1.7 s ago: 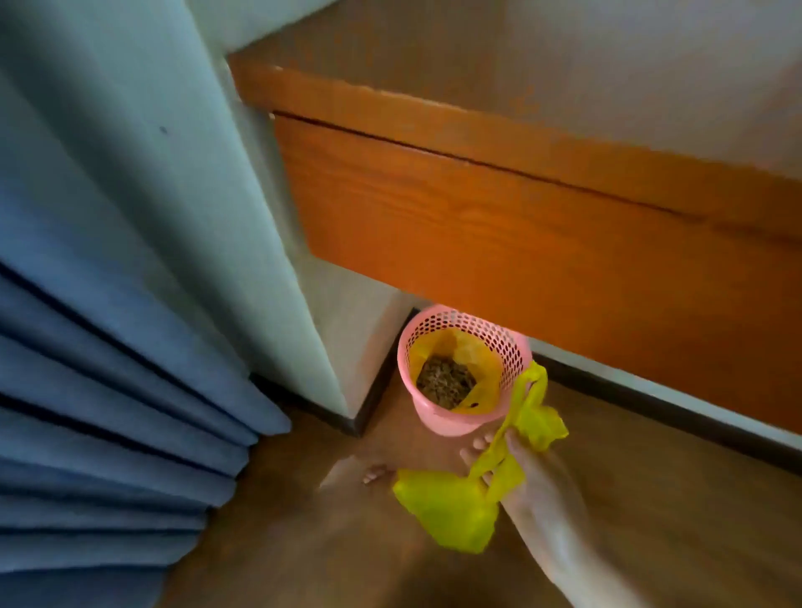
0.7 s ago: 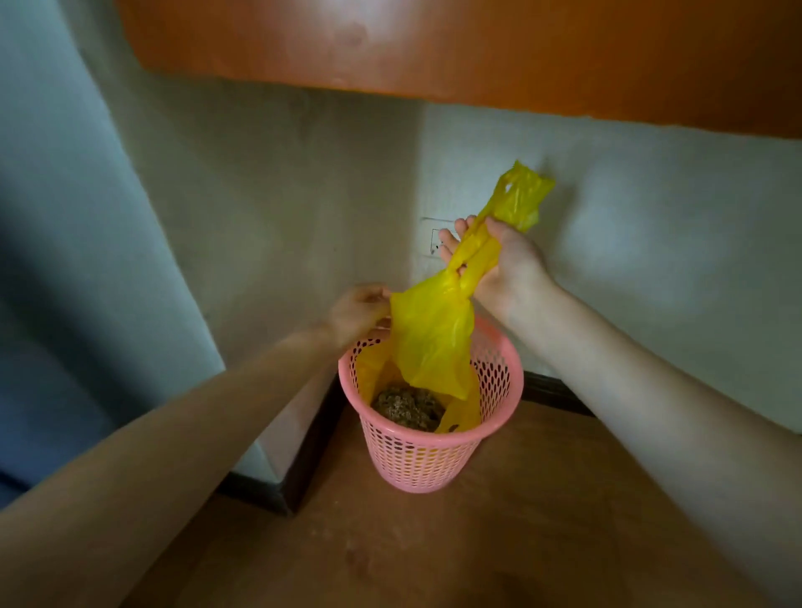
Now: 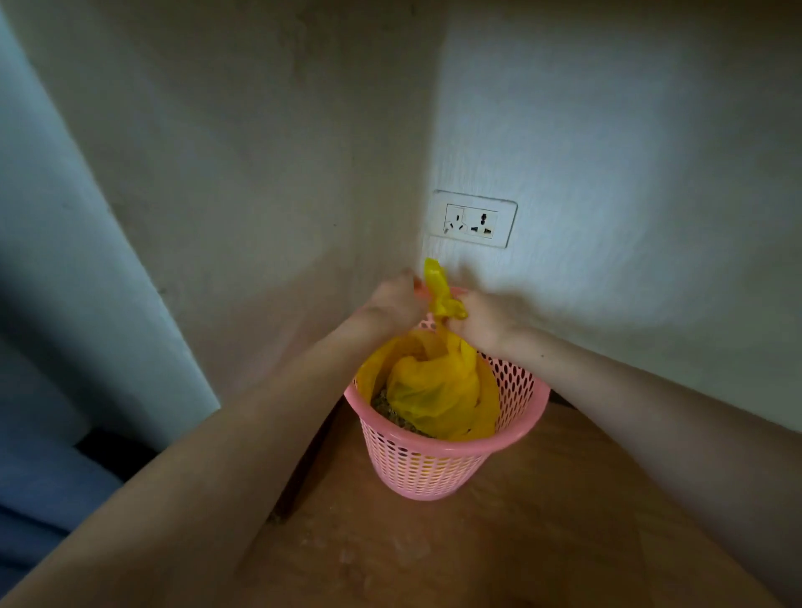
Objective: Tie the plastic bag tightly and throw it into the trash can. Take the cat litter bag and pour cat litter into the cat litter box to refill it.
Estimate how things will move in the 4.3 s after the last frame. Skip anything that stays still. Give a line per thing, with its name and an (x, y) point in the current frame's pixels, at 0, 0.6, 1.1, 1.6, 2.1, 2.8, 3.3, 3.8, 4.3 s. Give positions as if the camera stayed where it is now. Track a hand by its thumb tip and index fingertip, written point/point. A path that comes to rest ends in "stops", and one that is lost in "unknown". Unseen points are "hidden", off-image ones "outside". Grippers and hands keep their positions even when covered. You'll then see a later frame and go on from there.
knotted yellow plastic bag: (436, 376) (431, 405) (439, 416) (452, 390) (452, 390) (452, 390) (452, 390) hidden hidden
left hand: (426, 303)/(427, 287) (406, 381)/(407, 372) (411, 403)/(416, 392) (427, 335)/(423, 324) (466, 365)/(424, 370) unknown
right hand: (442, 319)/(438, 321) (435, 385)/(428, 378) (435, 408)/(433, 399) (468, 325)/(459, 326) (511, 316)/(518, 354) unknown

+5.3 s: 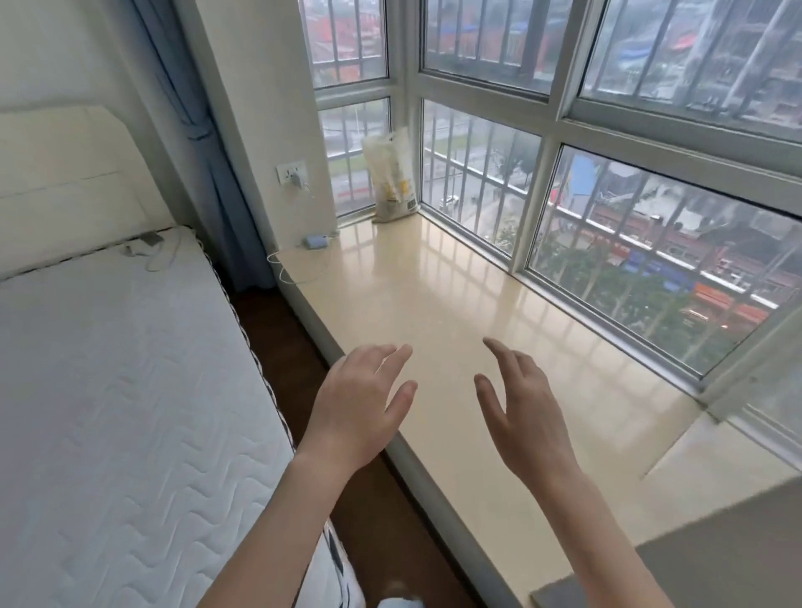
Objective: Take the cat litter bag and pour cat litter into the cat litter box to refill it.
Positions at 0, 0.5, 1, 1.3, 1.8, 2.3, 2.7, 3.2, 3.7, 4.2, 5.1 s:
white and yellow cat litter bag: (391, 177) (391, 177) (391, 177) (391, 177) (391, 177) (391, 177) (391, 177) (391, 177) (388, 181) (400, 174) (389, 238)
left hand: (409, 379)/(405, 351) (376, 249)/(378, 241) (362, 212)/(365, 208) (342, 184)/(350, 182) (325, 159)/(333, 161) (320, 134)/(331, 138) (345, 121)/(352, 115) (376, 139)/(376, 126) (372, 149)/(375, 151) (379, 159)/(382, 162) (344, 230)/(349, 239)
right hand: (479, 378)/(484, 336) (434, 251)/(442, 227) (397, 214)/(404, 198) (372, 187)/(382, 174) (347, 162)/(357, 153) (337, 148)/(348, 142) (348, 125)/(358, 118) (381, 144)/(382, 123) (393, 154)/(392, 153) (408, 164)/(403, 166) (382, 250)/(373, 233)

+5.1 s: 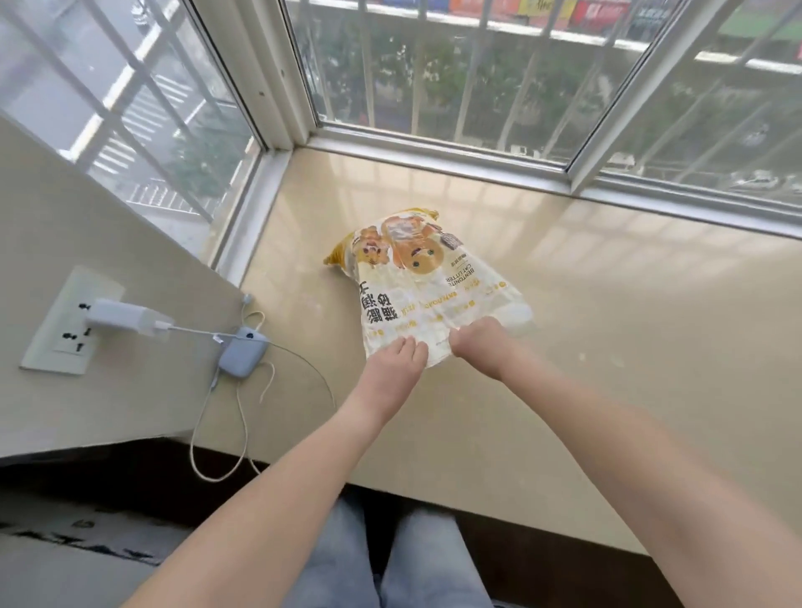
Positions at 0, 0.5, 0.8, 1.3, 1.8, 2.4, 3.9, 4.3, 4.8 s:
white and yellow cat litter bag: (424, 283) (452, 378) (444, 435) (443, 435) (449, 405) (450, 408) (429, 409) (433, 398) (439, 394)
left hand: (387, 368)/(406, 371) (377, 505)/(416, 484) (363, 550)/(394, 545) (372, 480)/(427, 469) (376, 391)/(408, 389) (392, 408)/(453, 389) (388, 401)/(413, 365) (380, 425)/(404, 412) (392, 405)/(421, 404)
right hand: (510, 360)/(471, 342) (526, 500)/(492, 494) (512, 581)/(483, 579) (474, 566)/(489, 469) (551, 424)/(528, 431) (580, 439)/(530, 406) (458, 442)/(455, 368) (490, 472)/(473, 421) (502, 433)/(473, 410)

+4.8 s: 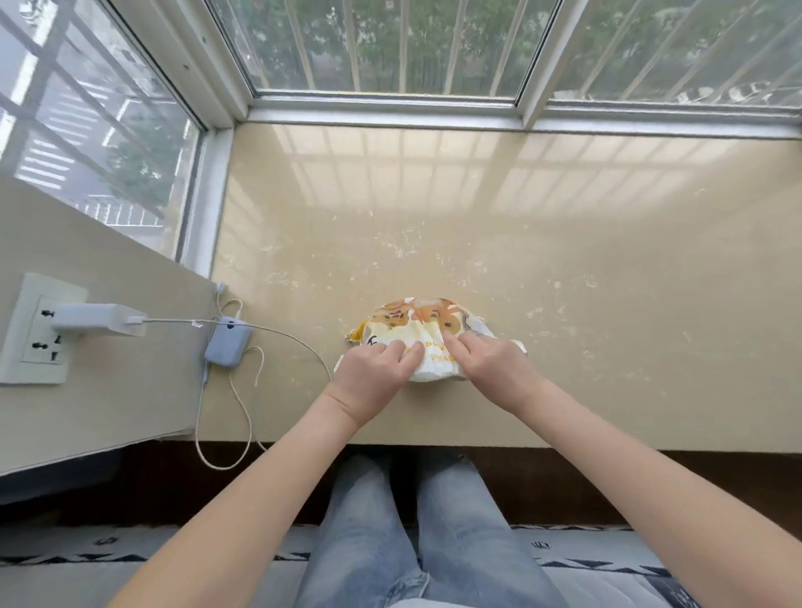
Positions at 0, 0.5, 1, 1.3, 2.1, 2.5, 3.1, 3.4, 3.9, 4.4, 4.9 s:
white and yellow cat litter bag: (426, 338) (484, 431) (675, 533) outside outside outside outside outside outside outside hidden
left hand: (382, 351)/(410, 345) (471, 381)/(478, 397) (641, 489)/(651, 509) outside/(793, 563) outside outside outside outside outside outside unknown
right hand: (490, 358)/(460, 343) (542, 432)/(533, 426) (723, 588)/(693, 562) outside outside outside outside outside outside outside unknown

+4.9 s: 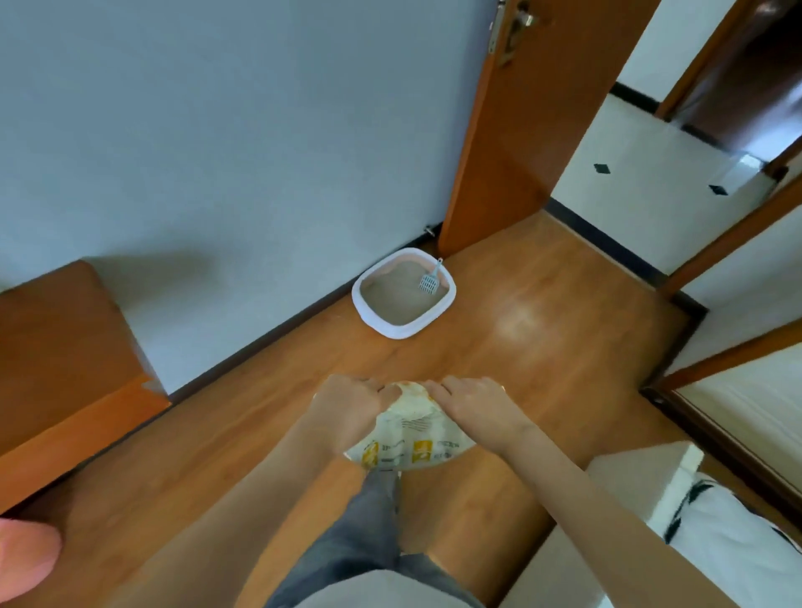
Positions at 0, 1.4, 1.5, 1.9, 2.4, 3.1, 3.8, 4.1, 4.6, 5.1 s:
white and yellow cat litter bag: (410, 432) (372, 333) (367, 335) (355, 341) (362, 338) (358, 339) (354, 335) (352, 334) stops
left hand: (343, 425)/(375, 414) (350, 340)/(358, 333) (347, 340)/(354, 333) (337, 341)/(339, 343) (357, 343)/(341, 323) (327, 343)/(329, 321) (326, 327)/(325, 324) (329, 342)/(337, 346) (318, 331)/(318, 340) (323, 331)/(323, 338)
right hand: (480, 433)/(446, 402) (372, 305)/(367, 312) (363, 310)/(361, 316) (351, 320)/(347, 325) (352, 328)/(354, 322) (361, 319)/(346, 308) (352, 297)/(363, 296) (350, 295)/(358, 296) (341, 291)/(353, 289) (335, 328)/(316, 312)

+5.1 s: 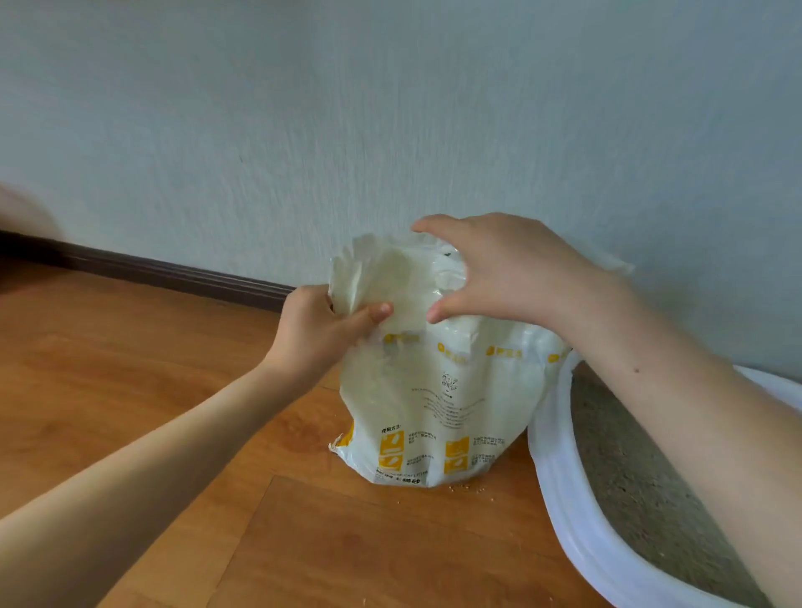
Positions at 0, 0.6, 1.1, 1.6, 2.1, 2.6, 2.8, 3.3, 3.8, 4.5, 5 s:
white and yellow cat litter bag: (445, 374) (432, 374) (447, 386) (462, 372) (569, 353) (644, 403) (657, 418) (655, 436) (639, 443) (620, 450) (614, 455)
left hand: (387, 304)/(370, 323) (393, 343)/(356, 377) (384, 460)/(379, 388) (383, 404)/(351, 421) (456, 309)/(435, 331) (555, 335)/(551, 343) (584, 334)/(584, 344) (605, 370)/(603, 383) (617, 371)/(609, 384) (595, 378)/(613, 386) (599, 389)/(619, 398)
right hand: (419, 313)/(409, 220) (367, 326)/(371, 274) (369, 304)/(385, 300) (400, 271)/(402, 283) (632, 155)/(641, 157) (764, 261)/(767, 259) (801, 286)/(801, 284) outside outside/(787, 355) (775, 377)/(752, 373) (760, 389)/(746, 388)

